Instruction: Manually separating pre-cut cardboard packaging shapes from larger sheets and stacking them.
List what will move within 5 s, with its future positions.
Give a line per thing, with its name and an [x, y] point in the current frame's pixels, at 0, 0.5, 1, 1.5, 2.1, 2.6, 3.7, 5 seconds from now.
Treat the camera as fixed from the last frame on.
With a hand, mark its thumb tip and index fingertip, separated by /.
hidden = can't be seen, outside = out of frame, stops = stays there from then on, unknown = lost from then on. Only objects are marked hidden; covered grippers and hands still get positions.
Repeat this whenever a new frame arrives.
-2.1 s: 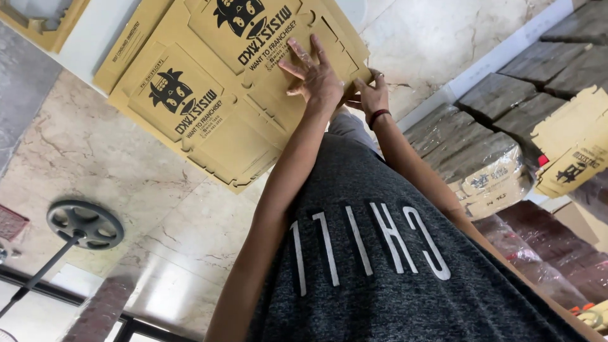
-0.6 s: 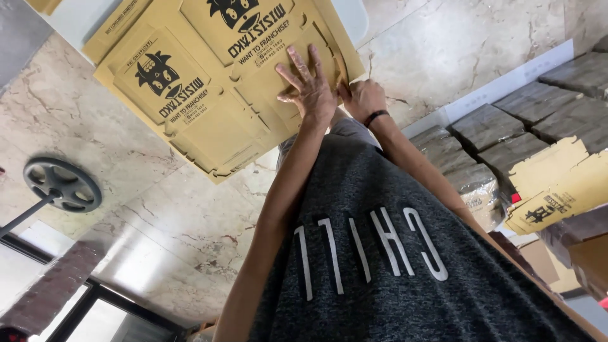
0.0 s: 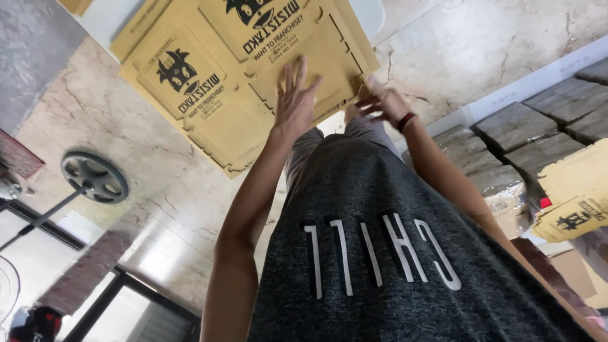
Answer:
printed cardboard box cutout: [280, 48] [280, 48] [280, 48] [280, 48] [280, 48] [280, 48] [280, 30] [282, 27]
left hand: [304, 101]/[322, 73] [290, 105]/[327, 97] [280, 103]/[320, 99] [283, 106]/[311, 84] [276, 102]/[305, 80] [274, 102]/[306, 81] [333, 113]/[332, 82] [289, 121]/[274, 135]
right hand: [368, 76]/[354, 101] [313, 110]/[315, 125] [308, 117]/[307, 127] [284, 127]/[284, 137] [284, 121]/[283, 132] [280, 119]/[282, 122] [373, 66]/[369, 70] [334, 67]/[342, 78]

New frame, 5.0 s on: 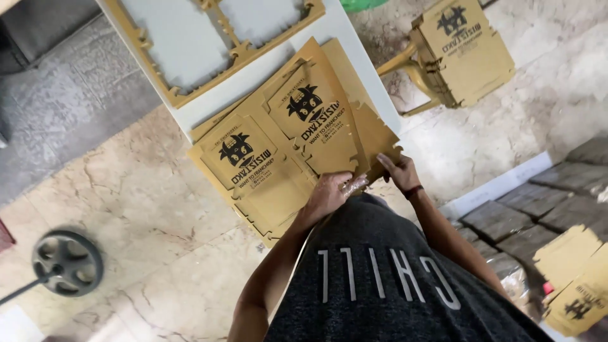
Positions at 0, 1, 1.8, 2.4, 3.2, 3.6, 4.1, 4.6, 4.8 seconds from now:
printed cardboard box cutout: [331, 128] [576, 105] [472, 38] [475, 61] [475, 61] [475, 61] [475, 61] [475, 61] hidden
left hand: [366, 183]/[350, 195] [398, 182]/[396, 170] [392, 189]/[376, 187] [403, 191]/[394, 187] [325, 234]/[325, 234] [328, 250]/[331, 240] [308, 273]/[303, 273] [301, 224]/[293, 216] [319, 200]/[287, 179]
right hand: [376, 155]/[380, 164] [606, 92]/[604, 104] [509, 61]/[506, 70] [507, 71]/[500, 88] [384, 225]/[388, 224] [354, 192]/[349, 207] [336, 195]/[338, 197] [328, 202]/[326, 204] [327, 208]/[328, 204]

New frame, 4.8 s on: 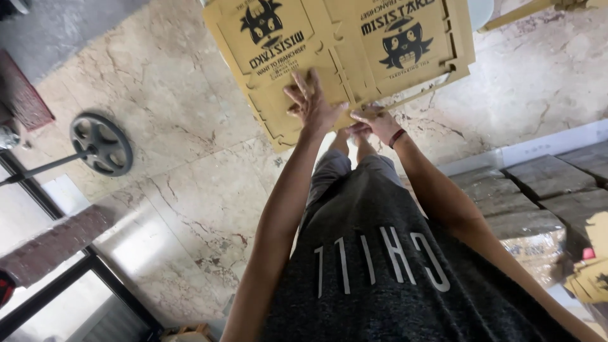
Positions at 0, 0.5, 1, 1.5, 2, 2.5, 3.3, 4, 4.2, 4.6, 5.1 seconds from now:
die-cut cardboard sheet frame: [337, 48] [337, 48] [327, 46] [326, 50] [327, 48] [330, 54] [333, 56] [298, 77] [297, 70] [323, 50] [329, 41]
left hand: [344, 104]/[310, 70] [339, 99]/[315, 63] [348, 102]/[348, 105] [346, 102]/[342, 109] [351, 118]/[350, 105] [344, 117]/[329, 70] [333, 114]/[330, 70] [290, 128]/[314, 97] [292, 124]/[314, 97] [258, 100]/[240, 62] [255, 100]/[241, 68]
right hand: [351, 115]/[353, 113] [350, 113]/[349, 113] [352, 111]/[360, 106] [352, 113]/[354, 116] [344, 118]/[354, 117] [350, 109]/[350, 114] [349, 111]/[347, 125] [273, 149]/[270, 159] [275, 155]/[279, 146] [294, 169]/[298, 158] [455, 50]/[478, 41]

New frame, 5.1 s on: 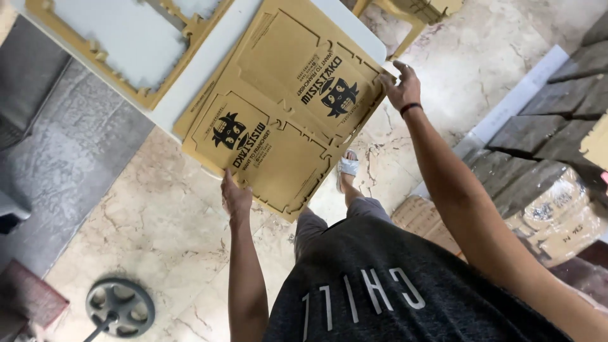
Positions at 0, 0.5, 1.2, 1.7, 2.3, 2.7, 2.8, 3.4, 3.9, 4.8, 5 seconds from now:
die-cut cardboard sheet frame: [285, 116] [280, 114] [266, 111] [278, 117] [285, 114] [279, 116] [279, 113] [274, 112] [270, 113] [276, 113] [276, 113]
left hand: [248, 187]/[227, 168] [244, 181]/[228, 166] [255, 192]/[221, 187] [280, 205]/[277, 208] [281, 205]/[279, 206] [278, 200]/[265, 198] [276, 199]/[256, 197] [254, 198]/[221, 177] [246, 195]/[236, 171] stops
right hand: [380, 79]/[392, 66] [376, 77]/[380, 70] [380, 81]/[383, 73] [382, 96]/[378, 64] [387, 84]/[387, 68] [379, 79]/[385, 64] [376, 79]/[384, 62] [344, 49]/[320, 31] [343, 45]/[324, 43] [344, 46]/[331, 44] [344, 46]/[331, 44]

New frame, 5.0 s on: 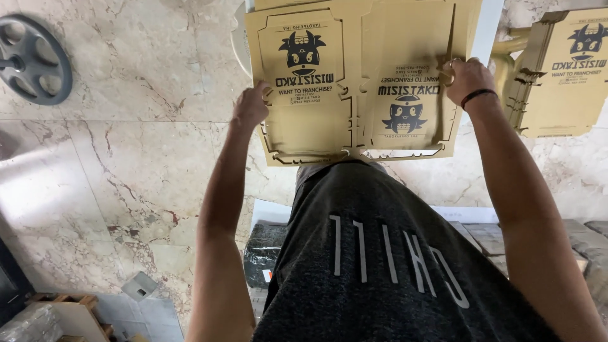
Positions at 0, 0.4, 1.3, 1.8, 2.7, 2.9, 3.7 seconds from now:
die-cut cardboard sheet frame: [356, 81] [358, 82] [369, 81] [373, 91] outside outside outside
left hand: [261, 107]/[270, 86] [264, 104]/[273, 89] [256, 91]/[261, 78] [271, 104]/[277, 91] outside outside outside
right hand: [454, 86]/[447, 70] [450, 87]/[445, 74] [498, 71]/[481, 59] [472, 86]/[469, 74] unknown

